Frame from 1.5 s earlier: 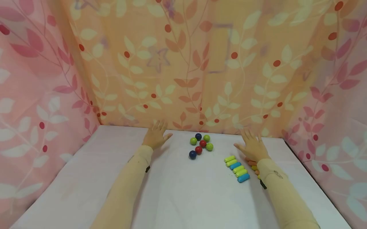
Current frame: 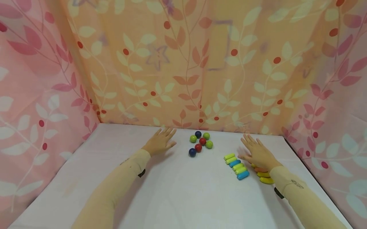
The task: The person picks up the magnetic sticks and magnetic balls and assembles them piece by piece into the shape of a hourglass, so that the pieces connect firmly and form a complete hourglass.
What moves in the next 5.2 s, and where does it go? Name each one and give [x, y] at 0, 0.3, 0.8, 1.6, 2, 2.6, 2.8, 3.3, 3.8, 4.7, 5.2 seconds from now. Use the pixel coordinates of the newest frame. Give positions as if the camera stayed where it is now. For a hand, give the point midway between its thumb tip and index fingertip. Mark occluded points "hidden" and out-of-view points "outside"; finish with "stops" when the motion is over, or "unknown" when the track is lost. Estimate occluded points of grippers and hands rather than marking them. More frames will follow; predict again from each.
curved peach magnetic stick: hidden hidden hidden hidden [251, 156] [251, 156] [251, 155] [250, 155] [244, 149] [217, 155] [209, 162]
left hand: [174, 137] [176, 140] [179, 145] [184, 146] [186, 146] [191, 149] [191, 150] [193, 152] [194, 152] [190, 154] [188, 155]
right hand: [240, 148] [242, 150] [244, 151] [248, 154] [248, 154] [246, 154] [246, 155] [245, 155] [240, 147] [213, 151] [205, 156]

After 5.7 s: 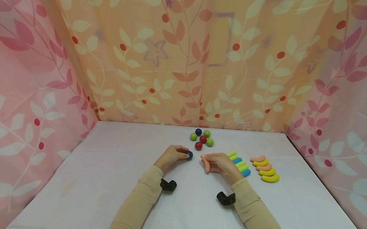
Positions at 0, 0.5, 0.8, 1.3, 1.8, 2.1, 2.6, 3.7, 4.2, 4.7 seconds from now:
dark blue magnetic ball: [189, 155] [189, 155] [189, 154] [192, 155] [192, 155] [192, 155] [191, 154] [189, 154] [190, 157] [189, 163]
curved peach magnetic stick: [206, 163] [204, 163] [204, 163] [203, 163] [203, 163] [203, 164] [201, 160] [199, 154] [199, 153] [197, 157]

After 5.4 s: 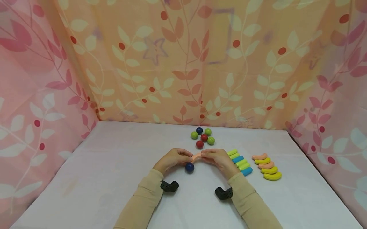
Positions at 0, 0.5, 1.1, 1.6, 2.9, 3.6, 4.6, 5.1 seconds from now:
red magnetic ball: [200, 144] [200, 144] [200, 144] [200, 145] [199, 150] stops
right hand: [201, 154] [200, 149] [202, 142] [199, 143] [199, 148] [205, 150] [251, 146] [261, 148]

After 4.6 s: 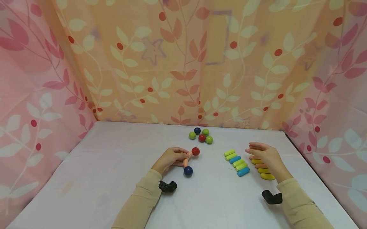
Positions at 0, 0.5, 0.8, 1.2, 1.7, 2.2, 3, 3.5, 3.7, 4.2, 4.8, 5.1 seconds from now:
curved peach magnetic stick: [257, 157] [257, 157] [257, 157] [256, 156] [253, 155] [253, 154] [232, 148] [218, 151] [215, 150] [209, 151] [206, 149] [204, 149]
right hand: [248, 146] [258, 148] [260, 151] [259, 153] [254, 154] [252, 154] [231, 147] [218, 149] [214, 149] [208, 150] [206, 150] [204, 149]

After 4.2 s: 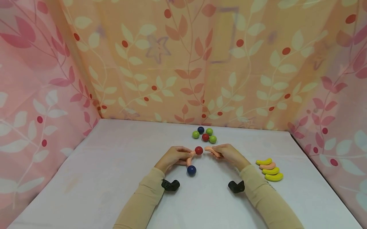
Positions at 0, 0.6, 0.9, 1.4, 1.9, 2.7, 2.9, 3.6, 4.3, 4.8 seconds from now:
dark blue magnetic ball: [192, 170] [193, 170] [194, 172] [197, 174] [199, 177] [200, 181] [201, 182] [202, 181] [202, 180] [205, 177]
curved peach magnetic stick: [190, 158] [190, 159] [190, 161] [190, 165] [191, 168] [189, 174] stops
red magnetic ball: [199, 150] [198, 150] [196, 152] [195, 154] [193, 156] [190, 161] stops
curved peach magnetic stick: [213, 151] [209, 149] [207, 148] [204, 149] [201, 149] [198, 153] [196, 153] stops
right hand: [211, 150] [209, 150] [208, 149] [205, 148] [203, 149] [202, 151] [202, 150] [216, 137] [213, 137] [211, 144]

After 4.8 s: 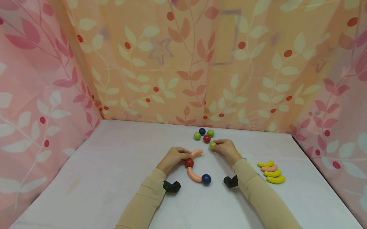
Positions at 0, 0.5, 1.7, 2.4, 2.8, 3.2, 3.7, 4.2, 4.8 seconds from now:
lime green magnetic ball: [213, 146] [208, 150] [201, 153] stops
curved yellow magnetic stick: [266, 164] [266, 164] [266, 164] [266, 164] [266, 164] [266, 164] [266, 164] [264, 162] [259, 157]
right hand: [212, 145] [207, 149] [205, 149] [235, 145] [251, 148] [262, 150] [267, 160] [264, 161] [256, 158]

